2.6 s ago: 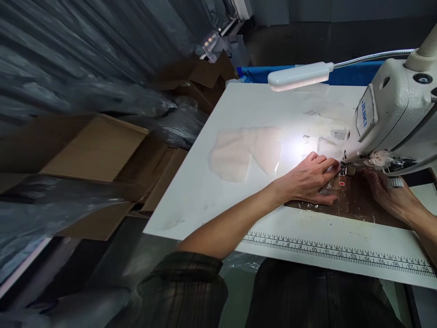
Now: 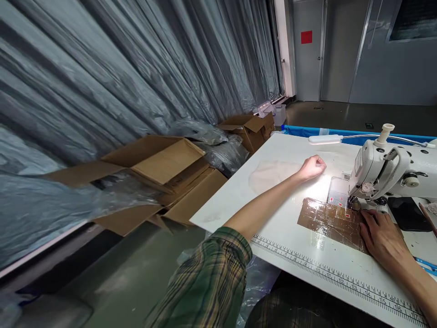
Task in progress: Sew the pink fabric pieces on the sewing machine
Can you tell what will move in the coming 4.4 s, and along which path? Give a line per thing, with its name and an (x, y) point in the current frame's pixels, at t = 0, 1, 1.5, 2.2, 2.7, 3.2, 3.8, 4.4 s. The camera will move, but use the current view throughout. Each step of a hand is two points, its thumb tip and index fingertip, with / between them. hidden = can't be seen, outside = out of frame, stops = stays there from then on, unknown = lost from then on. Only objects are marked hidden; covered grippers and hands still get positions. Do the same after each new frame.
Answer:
sheer pink fabric piece: hidden (266, 183) (267, 183) (339, 240) (359, 265) (343, 227) (344, 227) (360, 267)
left hand: (323, 168)/(323, 166) (268, 166)/(268, 168) (267, 164)/(270, 166) (355, 277)/(360, 264) (341, 245)/(361, 237) (334, 211)/(332, 204) (334, 194)/(325, 197) (341, 232)/(331, 229)

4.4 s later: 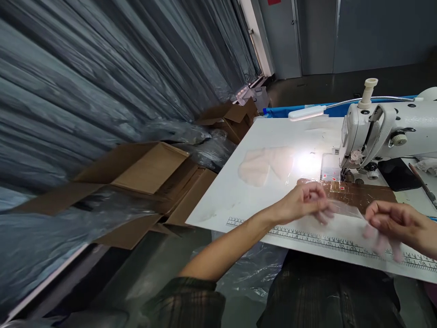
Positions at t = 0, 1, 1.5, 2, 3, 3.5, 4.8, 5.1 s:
sheer pink fabric piece: (355, 231) (342, 199) (324, 194) (323, 195) (325, 196) (324, 194) (330, 196) (330, 196)
left hand: (334, 204)/(324, 203) (326, 180)/(324, 182) (318, 193)/(318, 177) (319, 189)/(315, 169) (316, 187)/(316, 175) (317, 180)/(315, 170) (335, 185)/(338, 177) (336, 186)/(339, 177)
right hand: (369, 216)/(366, 223) (353, 195)/(361, 189) (334, 186)/(334, 184) (343, 192)/(334, 187) (350, 197)/(336, 191) (349, 205)/(335, 202) (347, 198)/(336, 189) (349, 198)/(337, 190)

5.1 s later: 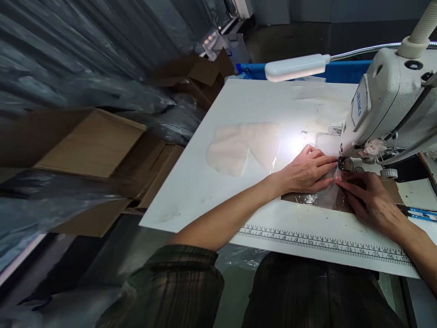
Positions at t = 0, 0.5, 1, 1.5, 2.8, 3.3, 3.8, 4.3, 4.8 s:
sheer pink fabric piece: (326, 190) (326, 191) (327, 194) (330, 192) (337, 173) (337, 171) (335, 170) stops
left hand: (333, 178)/(337, 165) (333, 178)/(337, 167) (335, 181)/(329, 181) (331, 191)/(332, 182) (331, 183)/(336, 182) (333, 177)/(333, 179) (335, 182)/(333, 181) (333, 182)/(333, 184) (333, 183)/(331, 185)
right hand: (348, 193)/(335, 183) (348, 191)/(335, 183) (349, 191)/(336, 182) (348, 191)/(336, 179) (363, 173)/(353, 173) (359, 173)/(351, 176) (355, 177)/(348, 178) (351, 183)/(338, 174) (358, 178)/(345, 170)

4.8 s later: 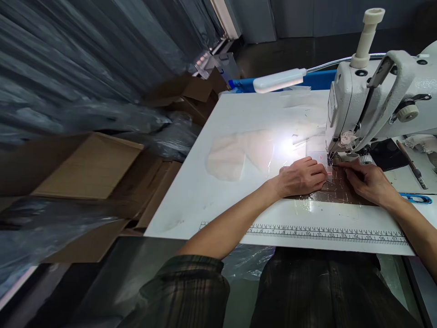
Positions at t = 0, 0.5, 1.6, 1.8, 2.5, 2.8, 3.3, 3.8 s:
sheer pink fabric piece: (323, 164) (320, 161) (317, 153) (316, 150) (315, 146) (314, 141) (304, 124) (297, 114)
left hand: (323, 177)/(323, 180) (321, 187)/(325, 183) (320, 182)/(326, 169) (322, 182)/(325, 165) (323, 181)/(325, 161) (323, 173)/(325, 151) (316, 125)/(312, 127) (307, 115)/(309, 109)
right hand: (346, 170)/(334, 165) (340, 179)/(325, 173) (335, 179)/(327, 170) (339, 176)/(330, 169) (348, 166)/(347, 169) (350, 167)/(347, 167) (348, 170)/(342, 167) (347, 171)/(343, 171)

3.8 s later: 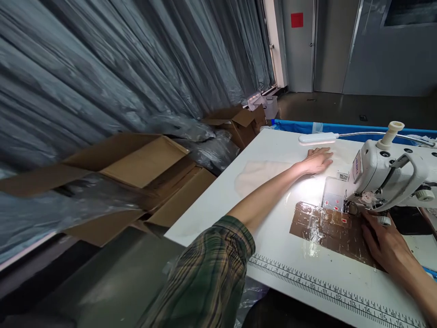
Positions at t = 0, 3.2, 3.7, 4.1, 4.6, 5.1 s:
sheer pink fabric piece: hidden (332, 301) (343, 236) (335, 236) (329, 232) (331, 231)
left hand: (331, 161)/(333, 155) (337, 287)/(347, 262) (329, 216)/(330, 200) (335, 216)/(332, 228) (327, 223)/(327, 208) (328, 222)/(324, 207)

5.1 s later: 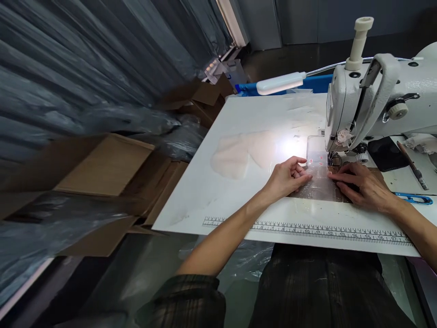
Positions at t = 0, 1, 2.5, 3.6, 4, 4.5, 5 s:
left hand: (312, 177)/(308, 165) (315, 215)/(315, 214) (314, 219)/(316, 208) (318, 213)/(321, 212) (318, 211)/(320, 212) (315, 176)/(316, 171) unknown
right hand: (339, 183)/(326, 178) (338, 184)/(325, 179) (338, 186)/(322, 180) (342, 185)/(325, 178) (341, 191)/(326, 191) stops

